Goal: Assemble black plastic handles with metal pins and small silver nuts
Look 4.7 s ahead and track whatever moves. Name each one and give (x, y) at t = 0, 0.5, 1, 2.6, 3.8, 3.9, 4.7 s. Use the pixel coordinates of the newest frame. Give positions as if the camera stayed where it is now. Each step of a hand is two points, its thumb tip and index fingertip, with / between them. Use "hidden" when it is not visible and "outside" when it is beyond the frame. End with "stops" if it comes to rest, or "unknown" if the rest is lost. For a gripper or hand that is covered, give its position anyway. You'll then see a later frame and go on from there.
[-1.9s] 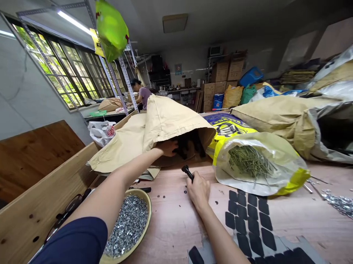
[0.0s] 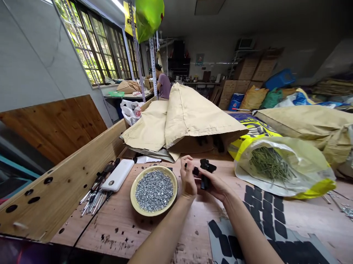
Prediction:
bunch of black plastic handles: (205, 173) (219, 168) (218, 174) (226, 193) (214, 177) (215, 178) (223, 187)
small bunch of metal pins: hidden hidden hidden hidden hidden (261, 195) (238, 198)
left hand: (190, 162)/(194, 169) (179, 168)/(180, 162) (209, 172)/(213, 172) (240, 213)/(238, 192) (222, 185)/(219, 176) (222, 186)/(219, 177) (225, 198)/(228, 183)
right hand: (199, 170)/(199, 174) (213, 167)/(214, 163) (212, 165)/(212, 168) (218, 208)/(215, 195) unknown

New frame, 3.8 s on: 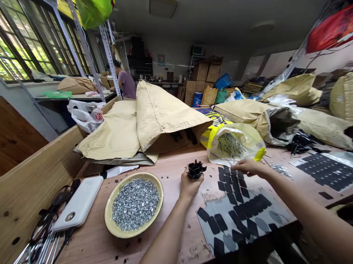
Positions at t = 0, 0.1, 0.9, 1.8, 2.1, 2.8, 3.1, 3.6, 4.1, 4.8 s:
bunch of black plastic handles: (195, 170) (196, 171) (204, 177) (207, 181) (207, 178) (198, 174) (191, 169) (197, 172) stops
small bunch of metal pins: hidden (230, 173) (215, 182) (221, 168) (220, 168) (225, 160) (218, 169) (208, 166) (208, 162) (208, 187)
left hand: (202, 175)/(198, 168) (203, 176)/(199, 168) (208, 185)/(208, 171) (213, 188)/(208, 173) (213, 187)/(208, 173) (210, 182)/(205, 175) (203, 175)/(196, 164) (209, 179)/(201, 169) (209, 179)/(200, 169) (211, 179)/(204, 171)

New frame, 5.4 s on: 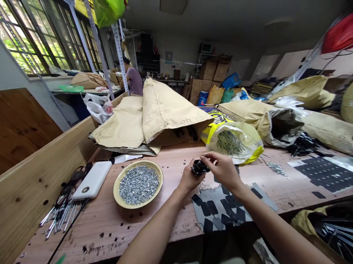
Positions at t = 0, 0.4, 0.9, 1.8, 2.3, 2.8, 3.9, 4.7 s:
bunch of black plastic handles: (199, 168) (197, 165) (195, 163) (194, 162) (194, 161) (194, 162) hidden (194, 161)
thin metal pin: hidden hidden hidden (222, 161) (224, 154) (222, 154) (197, 160) hidden
left hand: (204, 173)/(202, 163) (203, 171)/(200, 161) (202, 168)/(198, 161) stops
right hand: (202, 157)/(202, 158) (195, 156)/(197, 159) (227, 151)/(230, 154) (223, 161)/(225, 161) (224, 157)/(224, 157) (217, 151)/(219, 154) (200, 163)/(196, 159) (228, 165)/(227, 163)

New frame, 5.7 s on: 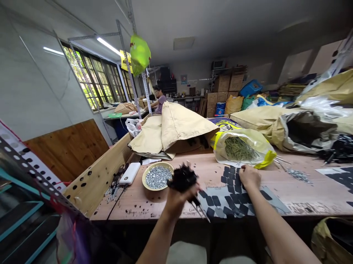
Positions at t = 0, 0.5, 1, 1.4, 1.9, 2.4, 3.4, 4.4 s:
bunch of black plastic handles: (184, 180) (179, 169) (184, 182) (177, 178) (179, 172) (185, 171) (206, 196) (202, 175)
left hand: (199, 185)/(195, 179) (197, 181)/(188, 165) (198, 191)/(188, 174) (191, 183)/(182, 171) (196, 184)/(188, 172) (199, 182)/(193, 172) (211, 197)/(203, 177) (204, 184)/(199, 166)

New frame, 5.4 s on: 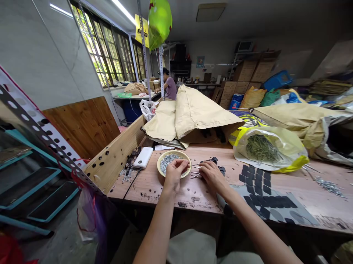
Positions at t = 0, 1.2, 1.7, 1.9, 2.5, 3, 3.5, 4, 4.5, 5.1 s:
black plastic handle with pin: (201, 175) (244, 201) (254, 207) (245, 205) (242, 217) (295, 209) (296, 203) (300, 229) hidden hidden
black plastic handle with pin: hidden (212, 178) (212, 178) (212, 178) (212, 178) (212, 178) (212, 178) (212, 178) (212, 178) (214, 186)
left hand: (186, 161)/(186, 161) (226, 186)/(214, 172) unknown
right hand: (200, 172)/(198, 173) (237, 196)/(234, 197) (245, 201)/(249, 204) (241, 203)/(245, 205) (237, 213)/(231, 212) (285, 205)/(283, 208) (278, 199)/(276, 203) (307, 233)/(303, 233) (245, 199)/(243, 198) (210, 184)/(208, 184)

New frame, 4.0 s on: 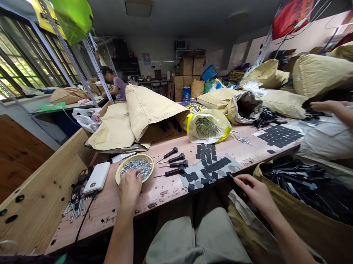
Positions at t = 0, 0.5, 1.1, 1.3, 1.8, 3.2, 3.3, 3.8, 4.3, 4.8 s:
black plastic handle with pin: (174, 172) (174, 172) (177, 177) (182, 182) (184, 184) (221, 174) (228, 166) (251, 182) hidden hidden
left hand: (142, 174)/(143, 173) (140, 178)/(142, 180) (154, 171)/(151, 167) (165, 176)/(160, 166) (170, 181)/(160, 163) (145, 172)/(145, 169) (140, 174)/(141, 172) (138, 175)/(140, 176) (139, 176)/(141, 177) (141, 174)/(143, 175)
right hand: (237, 181)/(237, 181) (200, 177)/(199, 176) (171, 178)/(170, 178) (174, 182)/(173, 182) (181, 185)/(177, 185) (219, 169)/(219, 171) (220, 167)/(221, 170) (245, 182)/(245, 182) (177, 170)/(175, 169) (170, 166)/(170, 167)

